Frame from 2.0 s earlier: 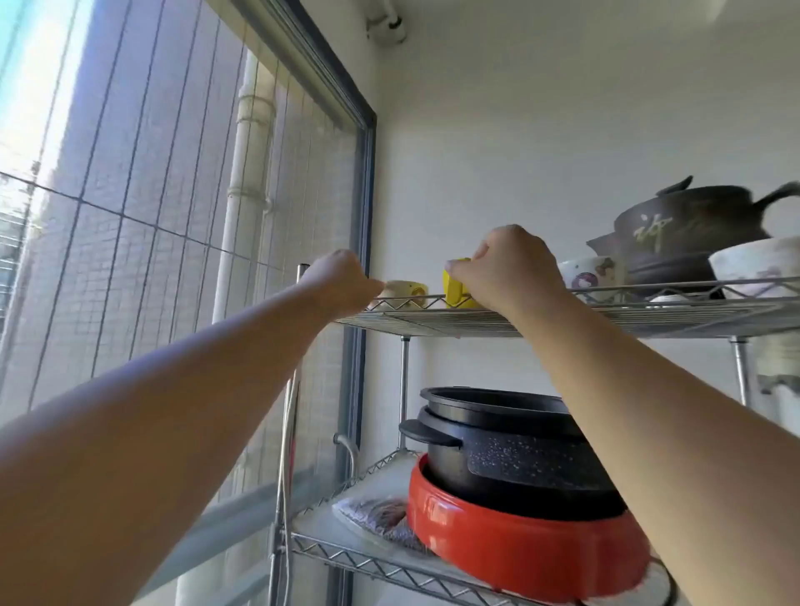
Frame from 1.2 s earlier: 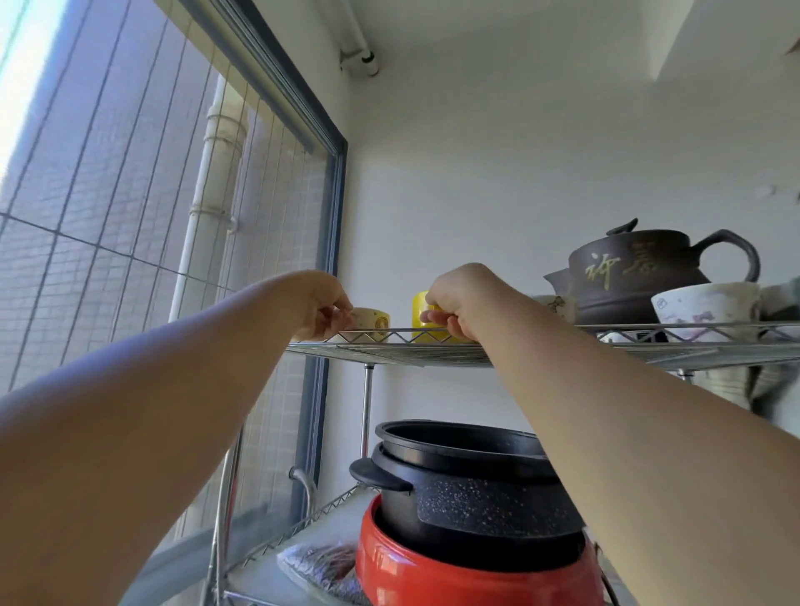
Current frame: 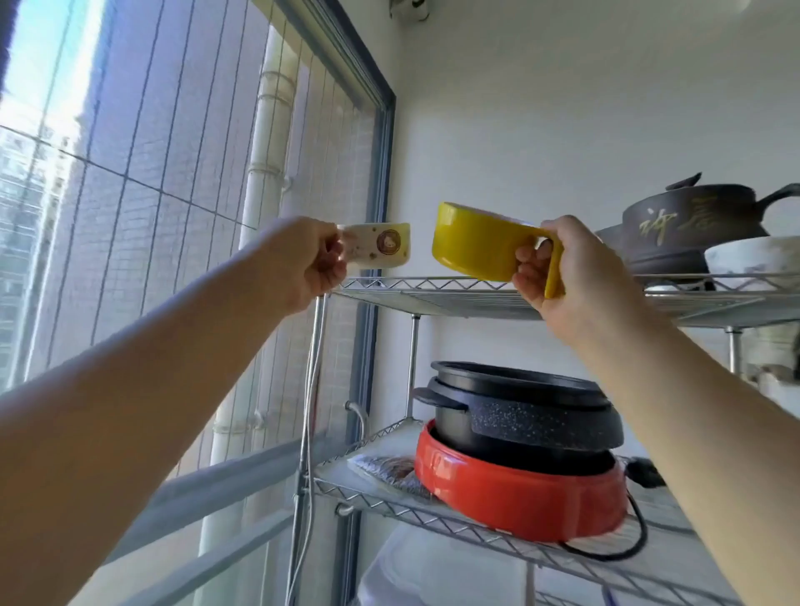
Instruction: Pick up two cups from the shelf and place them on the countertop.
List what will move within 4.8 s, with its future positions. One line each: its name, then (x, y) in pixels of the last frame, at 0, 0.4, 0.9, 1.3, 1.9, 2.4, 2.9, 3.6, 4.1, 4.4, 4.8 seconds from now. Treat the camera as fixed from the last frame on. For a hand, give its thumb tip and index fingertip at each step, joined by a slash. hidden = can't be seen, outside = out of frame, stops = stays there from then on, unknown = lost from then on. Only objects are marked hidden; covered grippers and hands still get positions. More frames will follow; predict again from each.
small white patterned cup: (376, 245) (368, 513) outside hidden hidden hidden hidden hidden hidden hidden hidden
yellow cartoon cup: (479, 242) (545, 586) outside hidden hidden hidden hidden hidden hidden hidden hidden
left hand: (335, 238)/(345, 242) (315, 512)/(322, 525) outside unknown
right hand: (539, 223)/(541, 246) (624, 591)/outside unknown

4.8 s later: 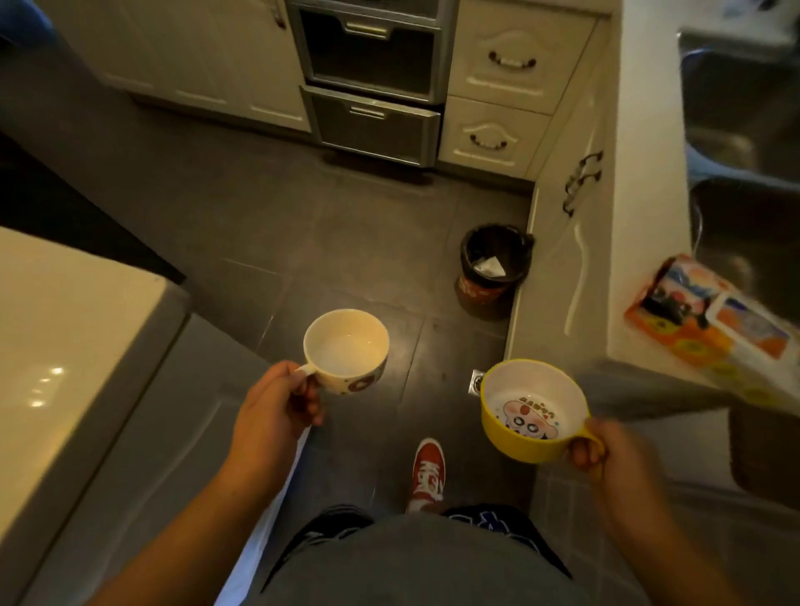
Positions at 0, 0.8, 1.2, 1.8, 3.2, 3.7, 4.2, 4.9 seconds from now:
small white patterned cup: (346, 351) (296, 161) (322, 62) (198, 28) outside outside outside outside
yellow cartoon cup: (534, 410) (430, 152) (441, 76) outside outside outside outside outside
left hand: (301, 375)/(307, 396) (273, 178)/(279, 174) (296, 74)/(304, 67) (182, 47)/(192, 36) outside outside outside outside
right hand: (587, 424)/(584, 461) (465, 149)/(465, 153) (471, 76)/(470, 79) outside outside outside outside outside

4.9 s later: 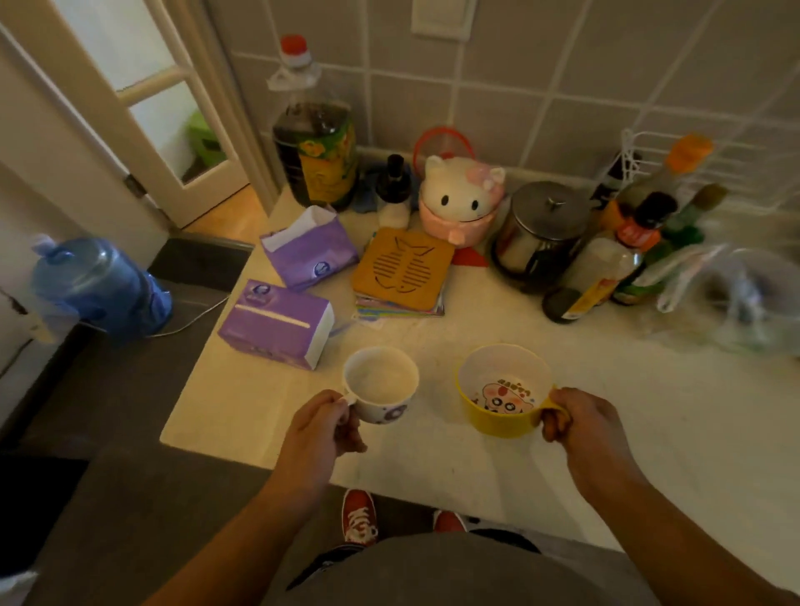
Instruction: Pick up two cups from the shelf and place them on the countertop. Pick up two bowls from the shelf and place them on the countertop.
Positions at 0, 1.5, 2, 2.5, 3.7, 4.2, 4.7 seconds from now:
small white patterned cup: (380, 384) (425, 353) (425, 349) (425, 349) (425, 349) (425, 349) hidden
yellow cartoon cup: (505, 389) (545, 396) (535, 383) (515, 369) (509, 366) stops
left hand: (342, 401)/(357, 420) (407, 381)/(410, 400) (411, 421)/(394, 404) (413, 444)/(390, 390) (404, 513)/(407, 501) outside outside
right hand: (555, 392)/(564, 427) (592, 410)/(586, 443) (575, 403)/(562, 429) (539, 404)/(523, 421) (545, 514)/(537, 520) outside outside

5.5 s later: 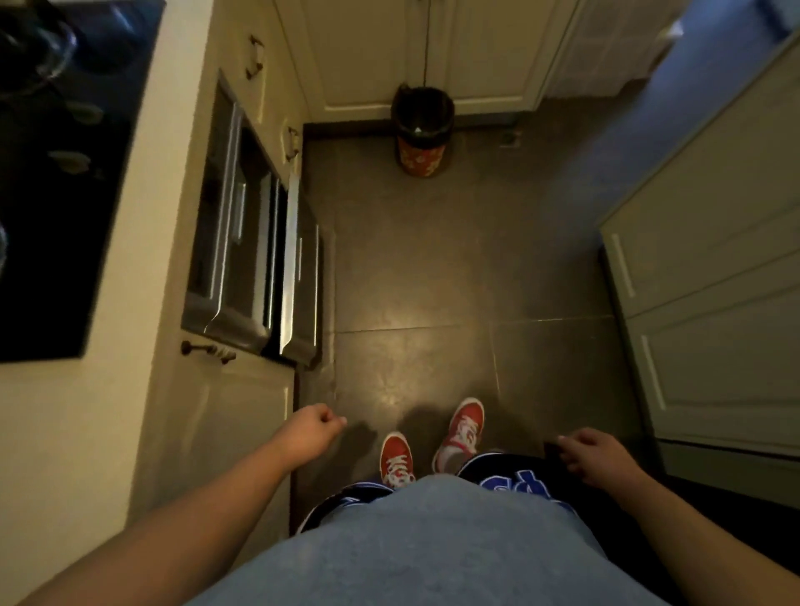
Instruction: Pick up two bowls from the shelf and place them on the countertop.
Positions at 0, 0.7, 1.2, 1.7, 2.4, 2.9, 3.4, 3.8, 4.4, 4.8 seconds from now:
left hand: (345, 418)/(337, 433) (416, 249)/(408, 257) (420, 121)/(415, 131) (533, 29)/(529, 37) outside outside outside outside outside outside
right hand: (557, 442)/(561, 455) (591, 251)/(595, 261) (593, 139)/(596, 148) (649, 124)/(648, 133) outside/(731, 3) outside outside outside outside outside

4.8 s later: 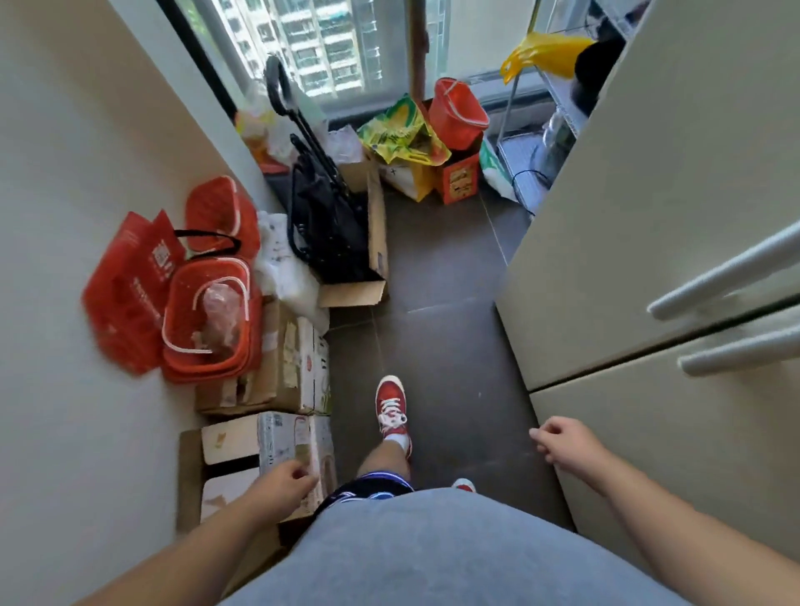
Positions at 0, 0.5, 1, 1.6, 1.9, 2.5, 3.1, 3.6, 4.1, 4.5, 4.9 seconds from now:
left hand: (318, 476)/(313, 486) (312, 316)/(308, 324) (405, 166)/(403, 173) outside outside outside unknown
right hand: (530, 435)/(540, 448) (509, 318)/(514, 326) (511, 214)/(516, 218) outside outside outside unknown

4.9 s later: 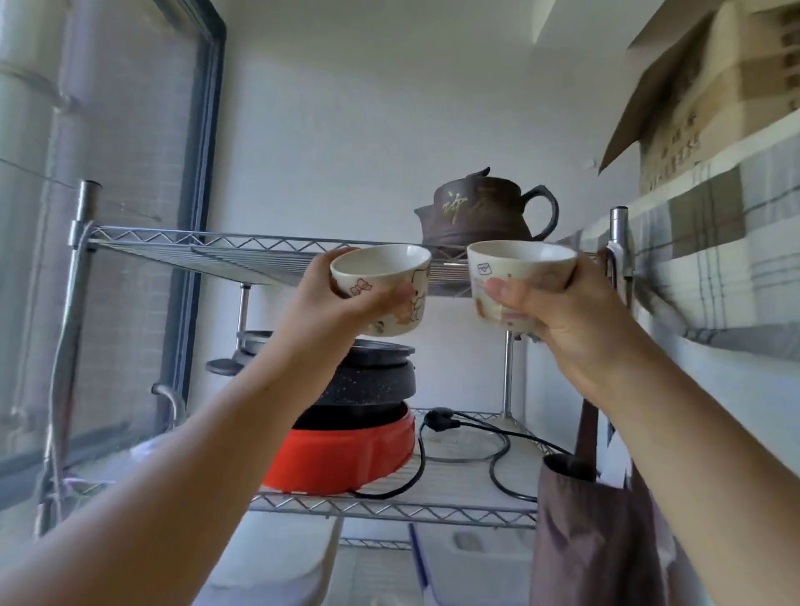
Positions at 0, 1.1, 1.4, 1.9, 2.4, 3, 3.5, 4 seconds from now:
small white patterned bowl: (381, 287) outside hidden hidden hidden hidden hidden hidden
small white patterned bowl: (521, 284) outside hidden hidden hidden hidden hidden hidden
left hand: (409, 295)/(381, 258) outside unknown
right hand: (490, 292)/(492, 257) outside unknown

